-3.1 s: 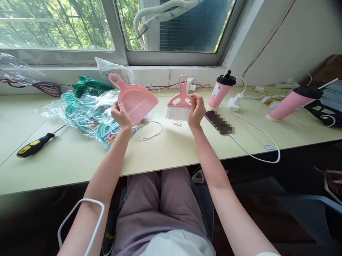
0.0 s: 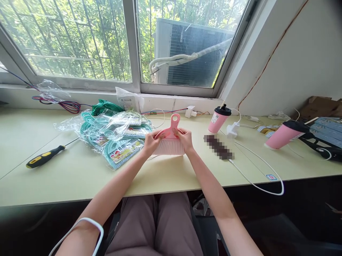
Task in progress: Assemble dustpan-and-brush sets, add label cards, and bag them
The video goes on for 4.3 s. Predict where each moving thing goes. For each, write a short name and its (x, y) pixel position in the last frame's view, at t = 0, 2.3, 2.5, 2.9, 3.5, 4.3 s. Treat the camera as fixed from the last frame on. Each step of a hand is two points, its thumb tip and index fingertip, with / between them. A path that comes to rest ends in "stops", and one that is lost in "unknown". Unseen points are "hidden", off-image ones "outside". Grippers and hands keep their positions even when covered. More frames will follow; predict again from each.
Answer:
pink dustpan: (169, 140) (159, 128) (162, 130) (163, 131) stops
pink hand brush with white bristles: (171, 137) (159, 128) (162, 129) stops
colorful printed label card: hidden (175, 130) (171, 133) (169, 135) stops
left hand: (165, 134)/(167, 133) (159, 134)/(152, 123) (162, 135)/(157, 125) (166, 140)/(158, 126) (163, 139)/(157, 125) (163, 138)/(161, 125)
right hand: (175, 128)/(172, 132) (173, 131)/(173, 133) (170, 133)/(173, 136) (168, 134)/(172, 140) (168, 134)/(169, 134) (169, 135)/(170, 134)

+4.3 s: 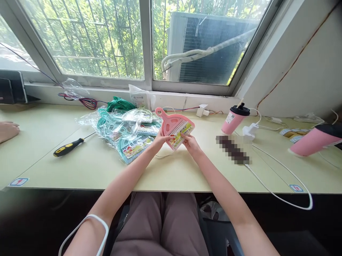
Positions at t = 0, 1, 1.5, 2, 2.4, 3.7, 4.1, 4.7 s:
pink dustpan: (176, 128) (181, 129) (168, 139) (168, 140) (171, 134) (164, 138) (163, 140) (171, 129)
pink hand brush with white bristles: (175, 126) (180, 127) (166, 138) (166, 138) (169, 132) (163, 136) (162, 138) (170, 126)
colorful printed label card: (181, 134) (183, 134) (174, 143) (174, 143) (177, 138) (173, 141) (171, 143) (178, 133)
clear plastic bag: (138, 119) (141, 119) (142, 118) (142, 120) (142, 119) (151, 137) (159, 133) (168, 127)
left hand: (174, 135)/(171, 122) (144, 130)/(151, 134) (141, 126)/(144, 124) (140, 124)/(143, 125) (144, 120)/(147, 121) (159, 120)/(172, 129) unknown
right hand: (179, 133)/(180, 131) (183, 133)/(185, 132) (173, 140)/(174, 139) (174, 140)/(173, 139) (177, 137)/(177, 135) (173, 139)/(171, 137) (172, 141)/(169, 138) (177, 133)/(177, 132)

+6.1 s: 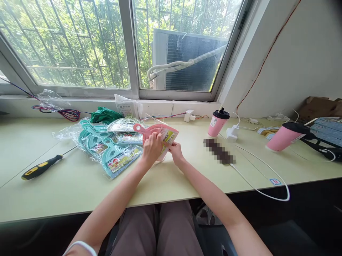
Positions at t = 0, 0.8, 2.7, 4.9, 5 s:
pink dustpan: (161, 136) (166, 138) (163, 137) (168, 131) (171, 130)
pink hand brush with white bristles: (160, 132) hidden (161, 135) (167, 129) (170, 128)
colorful printed label card: (168, 138) (167, 143) (177, 136) stops
clear plastic bag: (158, 137) (161, 136) (164, 134) (169, 133) (171, 132)
left hand: (159, 141)/(161, 136) (163, 132)/(166, 131) (168, 136)/(172, 133) (160, 132)/(171, 138) (161, 132)/(169, 133)
right hand: (164, 143)/(165, 141) (165, 142)/(165, 143) (172, 141)/(172, 140) (174, 137)/(175, 135) (176, 137)/(177, 134)

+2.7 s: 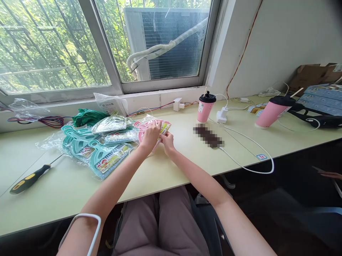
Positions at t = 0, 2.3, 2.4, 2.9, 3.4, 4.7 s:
pink dustpan: (150, 132) (153, 125) (155, 124) (156, 126) (151, 125) (156, 126)
pink hand brush with white bristles: (147, 129) (151, 123) (154, 122) (154, 124) (150, 123) (155, 125)
colorful printed label card: (164, 129) (158, 131) (160, 129) (161, 131) (157, 131) (161, 131)
clear plastic bag: (150, 129) (154, 127) (156, 125) (157, 127) (153, 127) (157, 130)
left hand: (153, 130)/(158, 126) (144, 128)/(156, 132) (144, 128)/(154, 127) (155, 138)/(152, 127) (151, 137)/(150, 130) (149, 130)/(151, 126)
right hand: (159, 134)/(159, 133) (160, 130)/(161, 128) (162, 129)/(163, 127) (161, 131)/(163, 129) (159, 131)/(159, 129) (163, 131)/(163, 129)

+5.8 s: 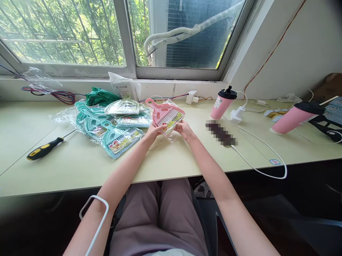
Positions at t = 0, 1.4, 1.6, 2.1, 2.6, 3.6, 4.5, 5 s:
pink dustpan: (167, 116) (156, 118) (162, 118) (162, 120) (164, 123) (165, 113) (184, 115) (191, 114)
pink hand brush with white bristles: (166, 114) (155, 115) (161, 116) (161, 117) (163, 121) (165, 111) (184, 113) (191, 113)
colorful printed label card: (172, 122) (162, 122) (168, 124) (165, 127) (166, 131) (166, 122) (185, 119) (195, 118)
clear plastic bag: (168, 119) (158, 120) (163, 121) (163, 122) (164, 125) (165, 116) (184, 117) (192, 115)
left hand: (168, 127)/(165, 120) (149, 129)/(148, 123) (155, 132)/(155, 125) (159, 133)/(161, 125) (159, 134)/(161, 127) (154, 121)/(155, 120) (143, 118)/(142, 112) (141, 120)/(138, 118)
right hand: (174, 123)/(174, 120) (172, 119)/(172, 120) (174, 118)/(173, 119) (175, 119)/(180, 111) (173, 126)/(174, 127) (176, 118)/(175, 121) (191, 118)/(190, 118) (183, 120)/(186, 114)

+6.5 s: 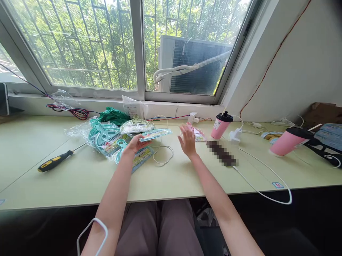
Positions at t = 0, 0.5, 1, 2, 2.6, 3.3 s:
bagged teal dustpan-and-brush set: (152, 135) (172, 131) (167, 132) (171, 131) (176, 131) (175, 131)
left hand: (145, 138)/(147, 135) (154, 140)/(157, 136) (151, 134)/(153, 132) (161, 136)/(164, 133) stops
right hand: (179, 137)/(179, 128) (168, 144)/(162, 141) (168, 144)/(164, 144) (174, 135)/(178, 139) (179, 132)/(181, 139) (181, 131)/(180, 138)

